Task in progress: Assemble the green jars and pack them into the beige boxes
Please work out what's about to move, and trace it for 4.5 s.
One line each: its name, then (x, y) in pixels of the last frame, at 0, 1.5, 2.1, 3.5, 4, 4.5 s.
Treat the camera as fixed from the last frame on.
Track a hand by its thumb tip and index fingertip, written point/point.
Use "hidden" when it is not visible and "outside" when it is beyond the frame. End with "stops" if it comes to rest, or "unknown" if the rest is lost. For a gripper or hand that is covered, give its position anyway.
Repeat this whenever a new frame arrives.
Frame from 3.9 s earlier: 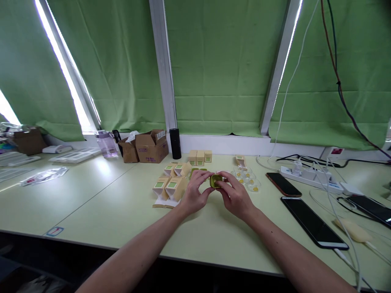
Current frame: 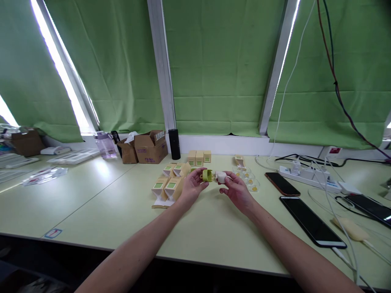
green jar lid with gold loop: (207, 176) (211, 181) stops
white plastic inner cap: (221, 177) (218, 181) (218, 183) (216, 184) stops
left hand: (210, 183)/(206, 170) (212, 189)/(211, 175) (213, 191)/(213, 178) (213, 184)/(218, 178) (215, 185)/(218, 176) (216, 182)/(217, 175)
right hand: (226, 178)/(224, 175) (217, 181)/(217, 181) (216, 183)/(216, 184) (216, 189)/(212, 180) stops

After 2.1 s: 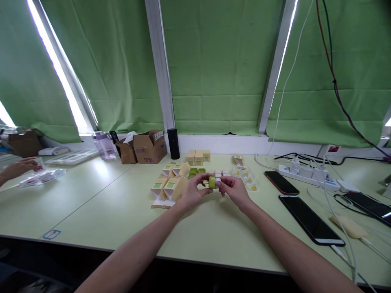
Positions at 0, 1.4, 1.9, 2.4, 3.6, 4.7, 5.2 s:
left hand: (212, 191)/(213, 177) (213, 184)/(218, 178) (214, 184)/(217, 175) (215, 182)/(216, 175) (216, 185)/(215, 176) (208, 181)/(207, 170) (209, 187)/(218, 175)
right hand: (215, 182)/(215, 183) (215, 188)/(212, 179) (216, 187)/(211, 180) (217, 186)/(211, 178) (215, 188)/(209, 178) (218, 181)/(220, 173) (220, 177)/(217, 178)

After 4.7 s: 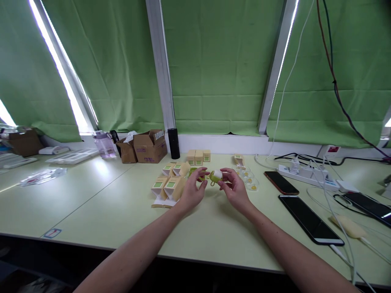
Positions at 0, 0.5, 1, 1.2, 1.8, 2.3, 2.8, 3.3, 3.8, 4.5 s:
green jar lid with gold loop: (215, 178) (215, 180) (212, 179) (209, 175) (205, 173) (202, 171) (200, 170) (200, 170) (201, 171) (204, 172)
clear glass jar: (251, 186) (251, 186) (251, 186) (247, 186) (237, 187) (216, 193) (223, 180) (222, 179) (221, 180) (220, 181)
left hand: (208, 181)/(207, 170) (209, 186)/(218, 175) (211, 185)/(211, 174) (211, 179)/(209, 174) (209, 175)/(210, 176) (204, 172)/(205, 174) (201, 171)/(204, 174) (201, 171)/(204, 175) (202, 171)/(205, 174) (204, 173)/(206, 174)
right hand: (218, 181)/(220, 172) (220, 177)/(217, 177) (221, 176)/(218, 183) (235, 179)/(234, 179) (243, 190)/(240, 191) (217, 198)/(217, 187) (229, 175)/(217, 175) (229, 175)/(218, 171) (218, 190)/(219, 171) (219, 187)/(219, 173)

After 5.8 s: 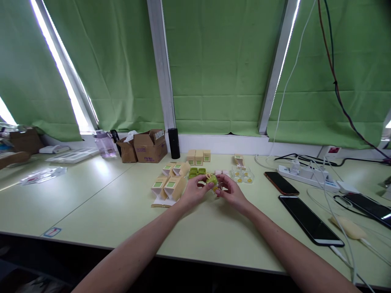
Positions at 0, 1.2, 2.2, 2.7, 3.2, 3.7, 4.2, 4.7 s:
green jar lid with gold loop: (212, 181) (215, 179) (218, 176) (215, 177) (213, 180) (211, 181) (211, 185) (213, 191)
clear glass jar: (218, 186) (215, 185) (219, 182) (218, 182) (217, 181) (217, 180) (212, 193) (213, 198)
left hand: (214, 183)/(213, 180) (215, 186)/(211, 176) (212, 183)/(209, 174) (215, 185)/(211, 173) (216, 188)/(212, 174) (211, 189)/(210, 175) (214, 194)/(214, 181) (216, 202)/(217, 190)
right hand: (214, 190)/(215, 178) (217, 184)/(218, 176) (226, 177)/(222, 171) (221, 181)/(223, 171) (218, 186)/(222, 171) (229, 176)/(228, 171) (250, 165)/(246, 161) (240, 164)/(240, 164)

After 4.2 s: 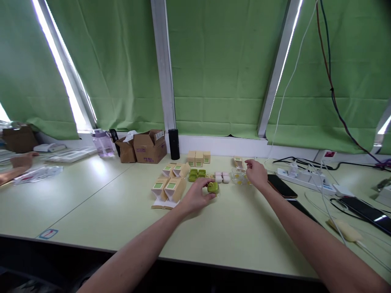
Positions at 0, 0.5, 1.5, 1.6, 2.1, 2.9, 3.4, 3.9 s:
green jar lid with gold loop: (213, 187) (213, 193) (218, 198) stops
clear glass jar: (213, 195) (214, 200) (217, 205) stops
beige box with green label: (238, 163) (237, 162) (214, 159) (206, 165) (207, 165) (219, 187) (219, 187) (209, 178)
left hand: (214, 196)/(215, 183) (216, 203)/(217, 192) (212, 178)/(213, 175) (209, 174)/(212, 172) (206, 175)/(207, 169) (208, 185)/(210, 179) (208, 186)/(210, 180) (212, 189)/(208, 174)
right hand: (250, 168)/(245, 163) (239, 166)/(239, 166) (221, 177)/(221, 161) (217, 184)/(214, 167) (227, 183)/(224, 176) (227, 188)/(222, 177) (228, 189)/(225, 176) (225, 190)/(227, 174)

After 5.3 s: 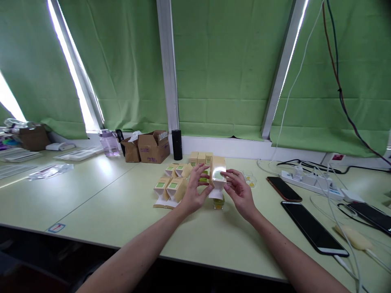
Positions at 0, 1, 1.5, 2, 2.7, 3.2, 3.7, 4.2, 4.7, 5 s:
left hand: (212, 186)/(209, 168) (214, 186)/(213, 176) (215, 186)/(215, 178) (215, 187)/(214, 177) (218, 199)/(215, 171) (214, 189)/(213, 172) (212, 187)/(210, 173) stops
right hand: (226, 185)/(222, 174) (221, 189)/(220, 176) (221, 186)/(221, 177) (222, 186)/(221, 177) (224, 184)/(224, 174) (222, 187)/(221, 174) (221, 190)/(219, 176) stops

